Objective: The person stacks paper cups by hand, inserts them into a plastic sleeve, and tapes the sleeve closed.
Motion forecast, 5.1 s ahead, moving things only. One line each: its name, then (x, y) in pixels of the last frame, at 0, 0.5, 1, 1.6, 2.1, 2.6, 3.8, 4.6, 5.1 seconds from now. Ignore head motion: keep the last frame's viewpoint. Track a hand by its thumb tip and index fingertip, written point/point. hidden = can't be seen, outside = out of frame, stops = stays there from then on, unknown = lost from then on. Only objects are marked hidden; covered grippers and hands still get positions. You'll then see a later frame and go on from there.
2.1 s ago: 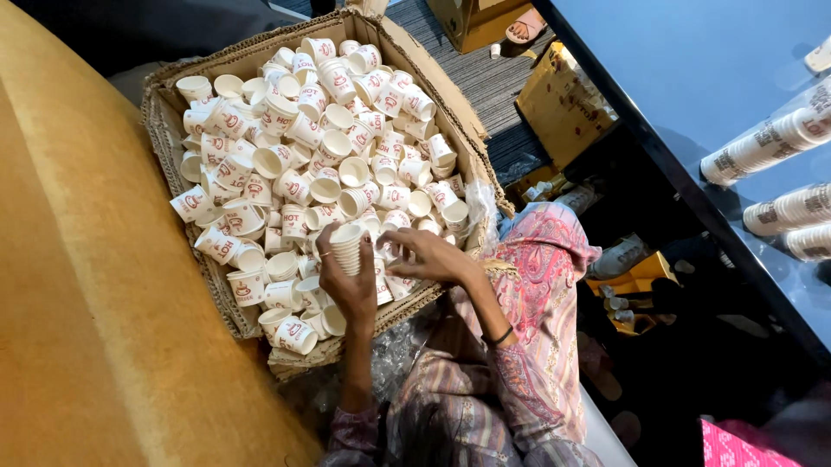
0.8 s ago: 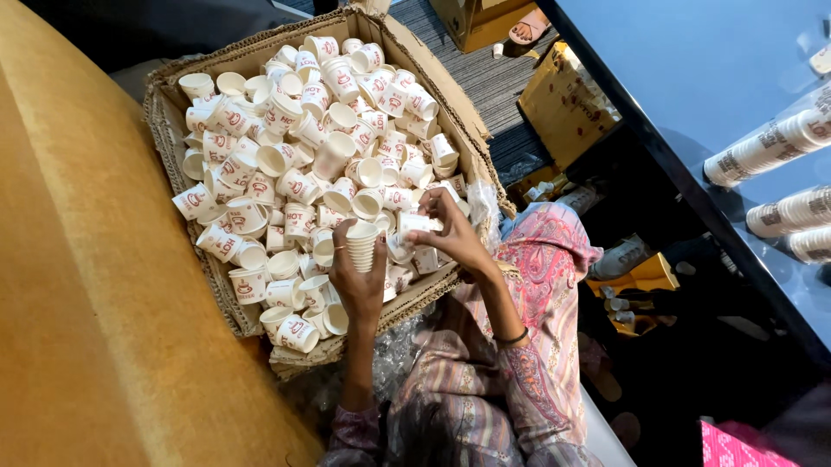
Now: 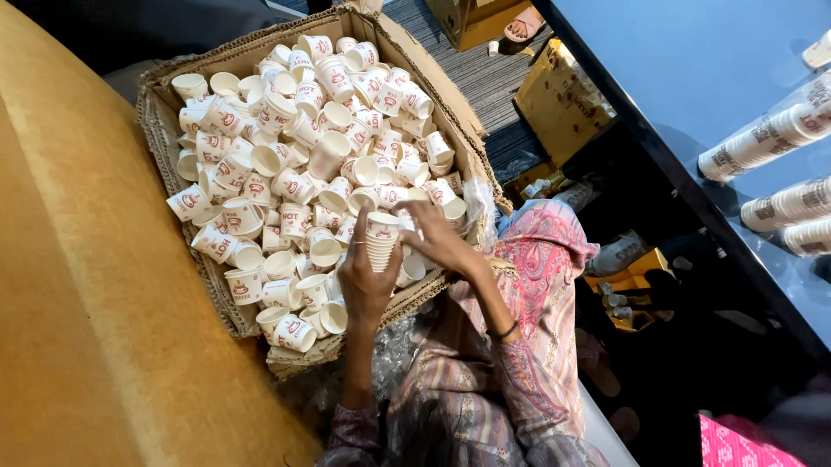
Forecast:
tall stack of paper cups: (382, 243) (384, 246) (385, 244) (383, 245) (385, 244) (398, 251) (397, 249) (395, 246) (405, 248)
left hand: (400, 247)/(364, 208) (398, 245)/(362, 207) (400, 247)/(376, 211) (396, 244)/(369, 210) (399, 244)/(371, 208) (415, 258)/(393, 207) (411, 253)/(381, 204) (407, 250)/(383, 209) (417, 254)/(387, 205)
right hand: (400, 234)/(393, 217) (425, 204)/(432, 192) (408, 228)/(414, 203) (418, 256)/(407, 234) (424, 210)/(426, 216) (411, 230)/(407, 227) (423, 212)/(421, 199) (435, 219)/(426, 181) (434, 204)/(431, 189)

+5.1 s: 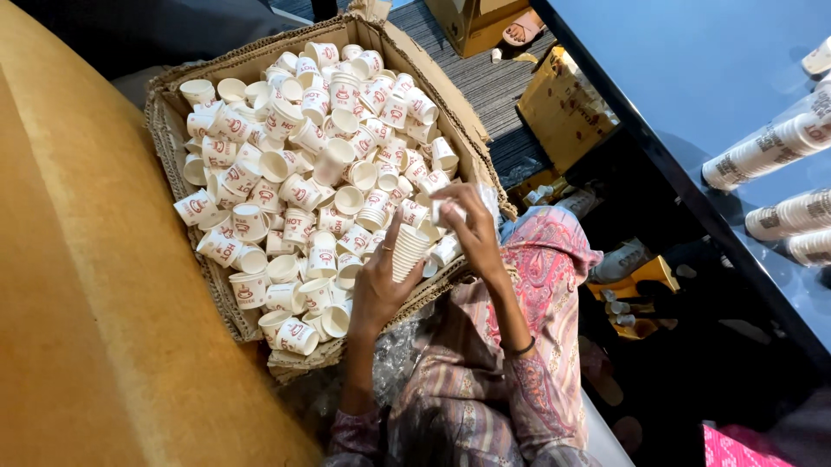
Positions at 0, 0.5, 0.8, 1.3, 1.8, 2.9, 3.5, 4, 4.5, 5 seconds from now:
tall stack of paper cups: (409, 252) (406, 265) (388, 246) (387, 250) (384, 251) (393, 251) (402, 254) (400, 252) (381, 252) (412, 274)
left hand: (421, 258)/(392, 209) (430, 278)/(391, 222) (406, 255)/(363, 214) (402, 257)/(373, 218) (402, 257)/(358, 216) (405, 256)/(375, 215) (413, 267)/(400, 222) (410, 257)/(389, 218) (403, 255)/(367, 221) (378, 261)/(372, 225)
right hand: (439, 208)/(436, 193) (397, 245)/(403, 204) (426, 191)/(435, 167) (425, 207)/(434, 178) (408, 224)/(405, 199) (451, 233)/(447, 214) (423, 255)/(427, 228) outside/(613, 443) (494, 344)/(530, 306) (403, 282)/(417, 212)

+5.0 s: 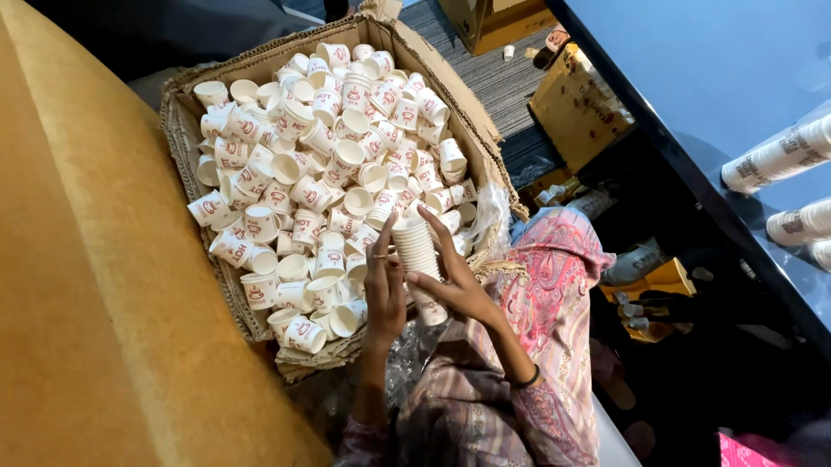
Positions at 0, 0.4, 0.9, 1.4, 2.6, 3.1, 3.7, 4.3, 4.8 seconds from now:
tall stack of paper cups: (419, 269) (449, 252) (433, 262) (430, 293) (445, 277) (498, 252) (502, 278) (658, 251) (660, 250)
left hand: (386, 256)/(380, 219) (366, 265)/(349, 259) (350, 267)/(346, 262) (376, 272)/(379, 252) (395, 292)/(402, 237) (471, 310)/(464, 245) (438, 274)/(405, 229) (462, 339)/(468, 316) (438, 337)/(440, 338)
right hand: (410, 277)/(425, 206) (446, 250)/(455, 195) (418, 270)/(424, 214) (448, 327)/(425, 248) (455, 313)/(439, 249) (480, 284)/(507, 224) (588, 285)/(492, 242) (716, 270)/(657, 221) (722, 271)/(660, 222)

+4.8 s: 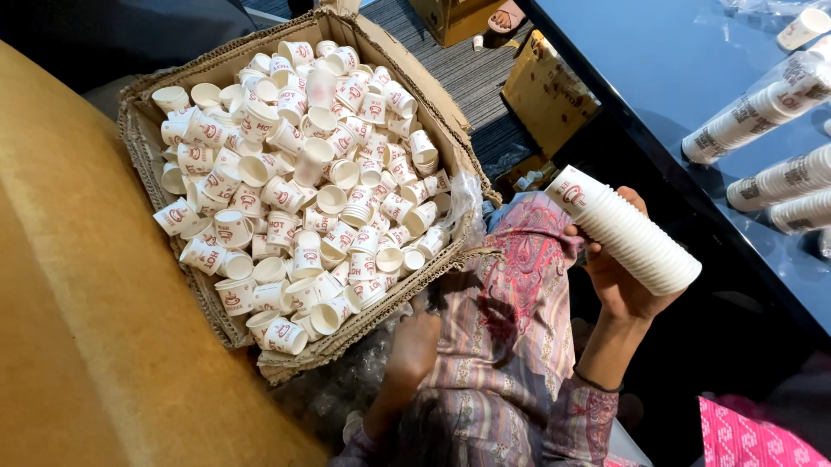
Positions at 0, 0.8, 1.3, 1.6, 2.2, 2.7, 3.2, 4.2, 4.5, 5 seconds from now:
tall stack of paper cups: (623, 231) (617, 232) (628, 230) (602, 243) (530, 265) (532, 270) (538, 253) (508, 255) (504, 255) (498, 256)
clear printed plastic sleeve: hidden hidden (454, 259) (400, 168) (427, 170) (442, 182) (460, 169) (448, 135) (445, 136) (453, 144)
left hand: (422, 336)/(424, 337) (435, 326)/(437, 315) (433, 282)/(433, 279) (386, 180)/(377, 163) (444, 196)/(417, 162) (434, 197)/(419, 163) (465, 198)/(417, 169) (464, 216)/(462, 214) (463, 215)/(461, 214) (458, 219)/(459, 222)
right hand: (682, 247)/(621, 203) (683, 260)/(612, 201) (688, 257)/(623, 201) (635, 243)/(600, 214) (578, 288)/(529, 233) (552, 286)/(527, 244) (583, 297)/(540, 210) (505, 306)/(520, 205) (504, 305)/(523, 212) (493, 312)/(514, 206)

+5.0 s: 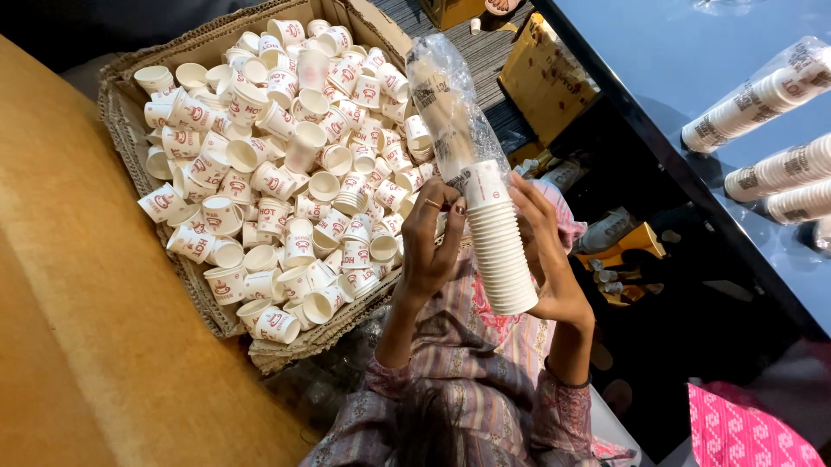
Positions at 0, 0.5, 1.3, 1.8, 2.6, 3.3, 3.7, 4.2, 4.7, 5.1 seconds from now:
tall stack of paper cups: (499, 239) (503, 219) (463, 215) (449, 195) (745, 190) outside stops
clear printed plastic sleeve: (454, 119) (474, 174) (465, 216) (449, 198) (743, 189) outside stops
left hand: (456, 203)/(456, 206) (484, 240)/(483, 230) (486, 264)/(482, 216) (440, 234)/(444, 205) (423, 230)/(423, 218) (275, 247)/(256, 247) (327, 239)/(285, 247) (347, 240)/(313, 243) (381, 248)/(371, 229) (361, 246)/(337, 213)
right hand: (490, 298)/(513, 191) (521, 233)/(540, 207) (505, 250)/(506, 229) (461, 254)/(464, 233) (659, 204)/(721, 197) (710, 188)/(774, 195) (359, 268)/(357, 216) (364, 243)/(373, 204) (396, 229)/(389, 181) (380, 226)/(399, 178)

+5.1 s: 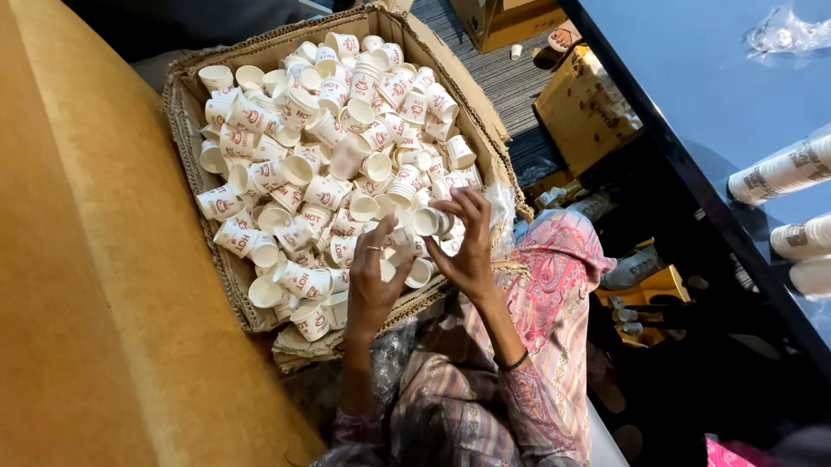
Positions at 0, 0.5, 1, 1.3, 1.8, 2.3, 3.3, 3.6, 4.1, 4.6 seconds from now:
short stack of paper cups: (397, 244) (400, 244) (410, 225) (416, 230) (412, 227) (403, 228) (398, 238) (401, 240) (383, 236) (401, 240)
left hand: (408, 251)/(389, 216) (409, 245)/(399, 222) (411, 234)/(411, 214) (425, 242)/(421, 214) (424, 239)/(406, 212) (411, 230)/(403, 204) (408, 240)/(391, 219) (406, 242)/(396, 215) (392, 229)/(374, 214) (411, 239)/(387, 212)
right hand: (427, 234)/(455, 189) (413, 245)/(417, 203) (417, 227)/(425, 205) (429, 219)/(435, 211) (434, 227)/(441, 200) (415, 214)/(423, 186) (418, 240)/(420, 221) (405, 255)/(414, 229) (418, 228)/(439, 193) (425, 217)/(413, 218)

